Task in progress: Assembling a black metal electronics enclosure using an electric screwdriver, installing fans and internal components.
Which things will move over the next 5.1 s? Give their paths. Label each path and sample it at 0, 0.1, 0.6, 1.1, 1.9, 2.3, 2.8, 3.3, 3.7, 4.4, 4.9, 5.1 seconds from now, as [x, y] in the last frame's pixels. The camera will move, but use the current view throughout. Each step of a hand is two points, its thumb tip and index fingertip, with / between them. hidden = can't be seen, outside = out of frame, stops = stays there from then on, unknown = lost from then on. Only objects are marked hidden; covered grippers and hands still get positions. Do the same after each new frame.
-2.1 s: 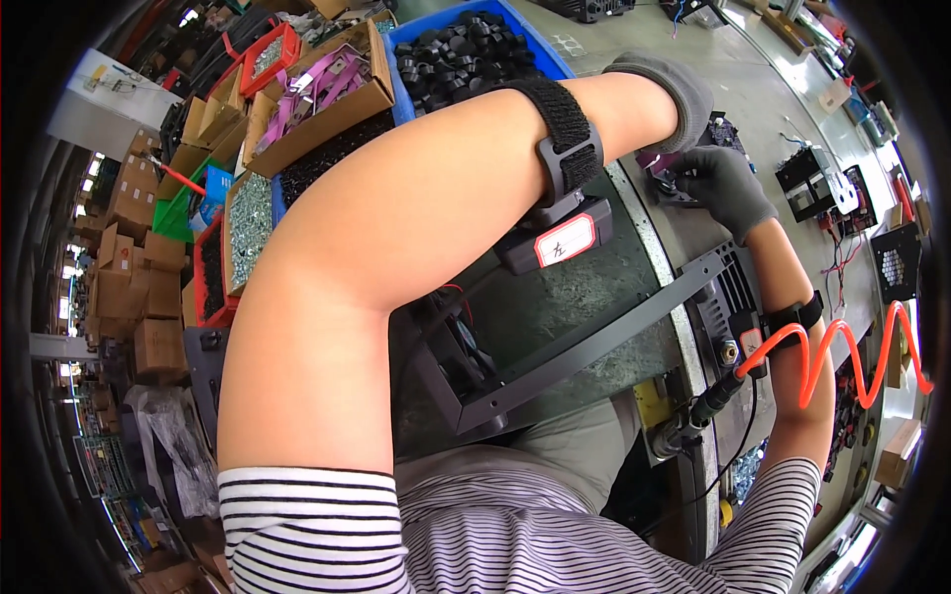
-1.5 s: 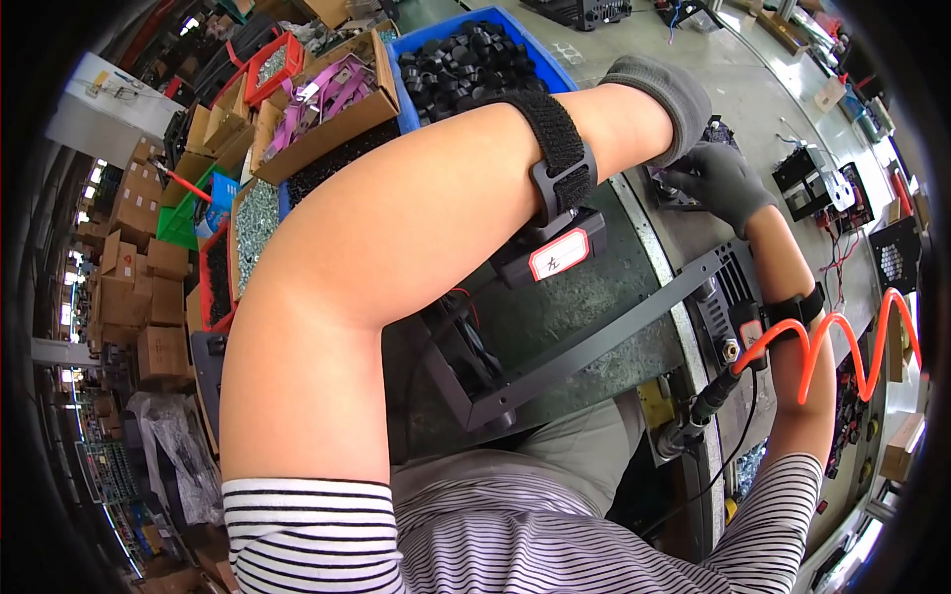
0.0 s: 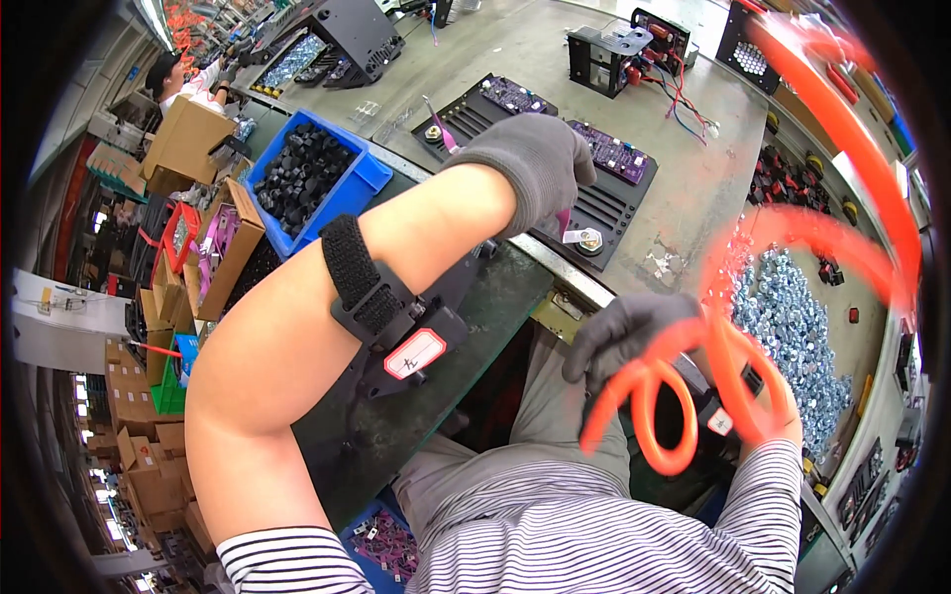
air screwdriver with orange coiled hose: [597, 404] [613, 408] [638, 355] [638, 355] [638, 355] [638, 355] [638, 355] [644, 355] [659, 342] [716, 156] [718, 168] [713, 168]
black metal chassis with fan: [218, 464] [218, 464] [218, 464] [218, 464] [218, 464] [304, 474] [304, 449] [303, 453] [302, 452] [299, 453] [291, 458] [292, 458]
black vented panel with circuit board: [602, 193] [603, 191] [607, 188] [613, 201] [578, 188] [582, 191] [599, 186] stops
purple connector strip: [565, 220] [570, 240] hidden hidden [601, 189] [574, 196] [604, 197] stops
left hand: [567, 190]/[575, 178] [573, 204]/[582, 194] [579, 203]/[584, 194] [574, 194]/[571, 181] [257, 403]/[251, 365] [286, 496]/[264, 477] [279, 465]/[257, 452] [278, 467]/[256, 454] [278, 465]/[252, 453] [275, 466]/[251, 456] stops
right hand: [606, 367]/[581, 366] [625, 358]/[601, 348] [626, 240]/[608, 210] [606, 239]/[596, 225] [586, 233]/[608, 231] [599, 207]/[603, 199] [626, 212]/[645, 209] [649, 371]/[645, 328] [641, 364]/[667, 315] [717, 118]/[713, 93] [727, 127]/[717, 99] [720, 126]/[707, 96]

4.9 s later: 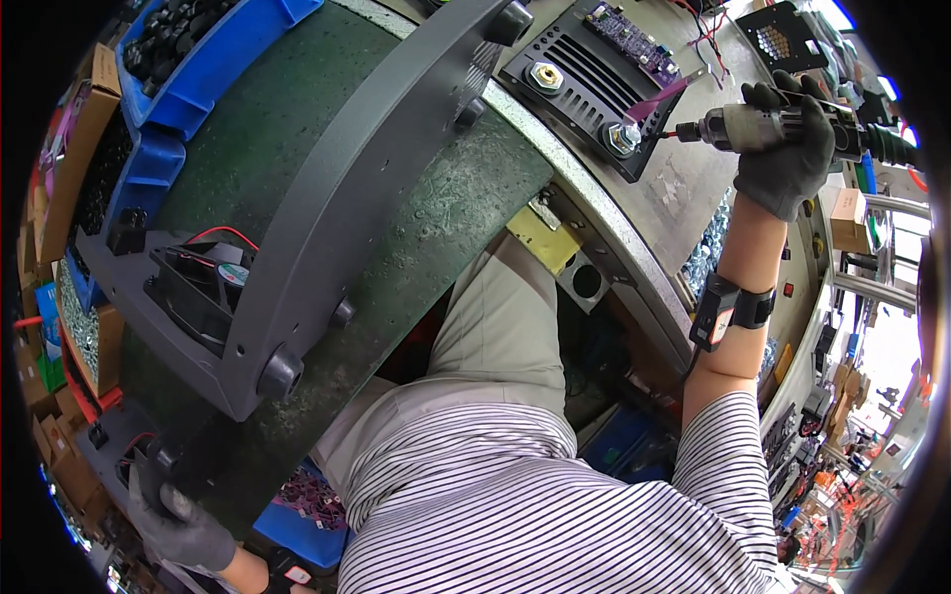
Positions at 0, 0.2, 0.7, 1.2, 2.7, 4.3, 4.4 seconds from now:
air screwdriver with orange coiled hose: [773, 129] [772, 127] [764, 120] [758, 102] [633, 233] stops
black metal chassis with fan: [178, 445] [179, 445] [179, 449] [178, 444] [174, 470] [209, 524] [209, 523]
black vented panel with circuit board: [594, 86] [594, 86] [594, 86] [594, 86] [594, 86] [109, 338] [109, 337]
purple connector strip: [654, 102] [654, 102] [654, 102] [654, 102] [654, 102] [220, 420] [221, 417]
left hand: [162, 485]/[132, 469] [160, 483]/[134, 467] [169, 490]/[132, 465] [168, 487]/[133, 469] [171, 480]/[141, 466] [217, 535]/[192, 524] [217, 535]/[192, 524]
right hand: [811, 108]/[799, 75] [811, 105]/[797, 68] [809, 104]/[783, 49] [782, 86]/[752, 40] [689, 177]/[687, 155] [120, 365]/[110, 319] [124, 361]/[118, 319]

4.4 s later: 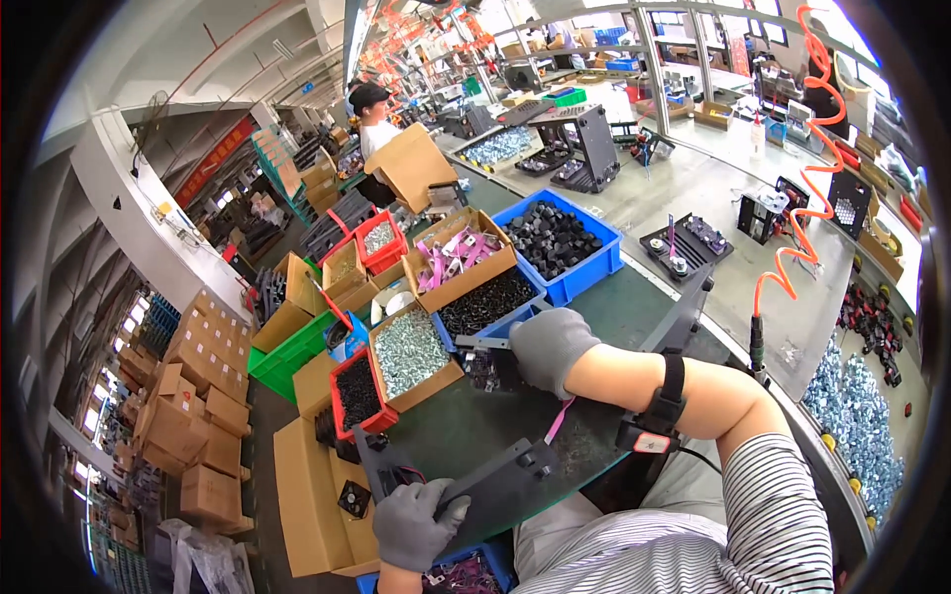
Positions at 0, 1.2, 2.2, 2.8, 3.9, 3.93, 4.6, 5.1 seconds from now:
black metal chassis with fan: [672, 324] [672, 324] [606, 355] [633, 353] [631, 351] [630, 352] [636, 357] [627, 352]
black metal chassis with fan: [483, 483] [500, 446] [491, 449] stops
black vented panel with circuit board: [495, 361] [526, 363] hidden hidden hidden hidden [505, 363] [505, 363]
black vented panel with circuit board: [685, 248] [685, 248] [685, 248] [684, 249] [658, 279] [655, 281] [650, 283] [641, 282]
left hand: [470, 499]/[449, 488] [490, 455]/[469, 447] [572, 380]/[564, 331] [605, 384]/[592, 356] [608, 376]/[597, 358] [609, 375]/[598, 358] [529, 331]/[530, 301] [366, 416]/[354, 406]
right hand: [536, 362]/[537, 348] [524, 380]/[536, 363] [622, 364]/[631, 329] [695, 268]/[709, 276] [674, 283]/[671, 284] [672, 282]/[670, 284] [706, 285]/[694, 284] [709, 385]/[696, 398]

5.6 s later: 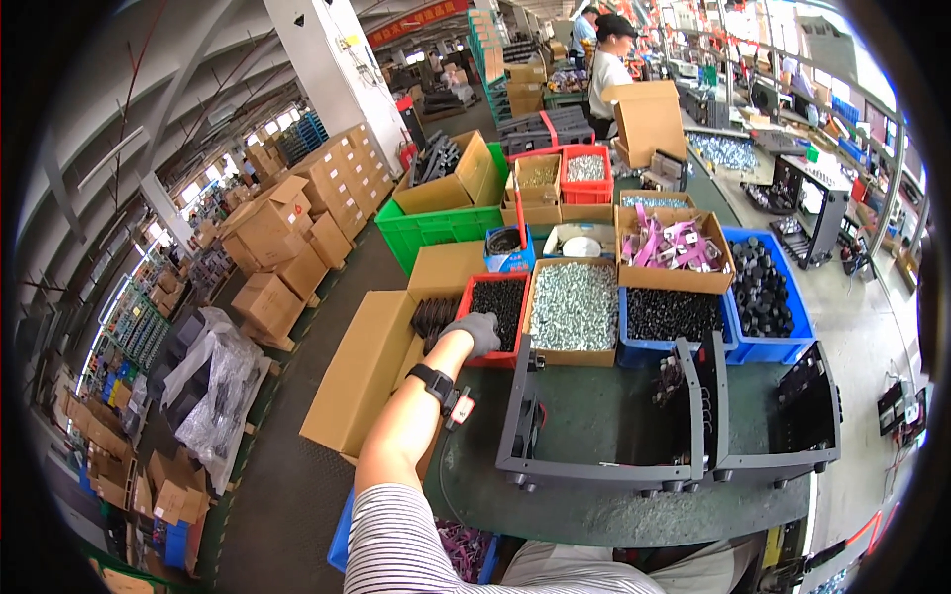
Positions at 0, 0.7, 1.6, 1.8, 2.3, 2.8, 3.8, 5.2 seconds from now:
air screwdriver with orange coiled hose: [802, 567] hidden [753, 586] [749, 580] outside outside [810, 558] outside
black metal chassis with fan: [773, 463] [773, 463] [773, 463] [773, 463] [773, 463] [773, 463] [790, 457] [751, 456]
small black screws: hidden [484, 307] hidden hidden [763, 540] [763, 540] [828, 470] hidden
left hand: [494, 343]/[490, 331] [481, 300]/[490, 297] [650, 482]/[664, 497] [703, 531]/[705, 537] [766, 525]/[768, 537] [773, 526]/[764, 533] [821, 442]/[795, 442] [731, 497]/[737, 508]
right hand: [744, 592]/[743, 581] [745, 561]/[752, 534] outside/[775, 560] outside/[741, 575] outside outside [797, 582]/[800, 546] outside/[740, 586]

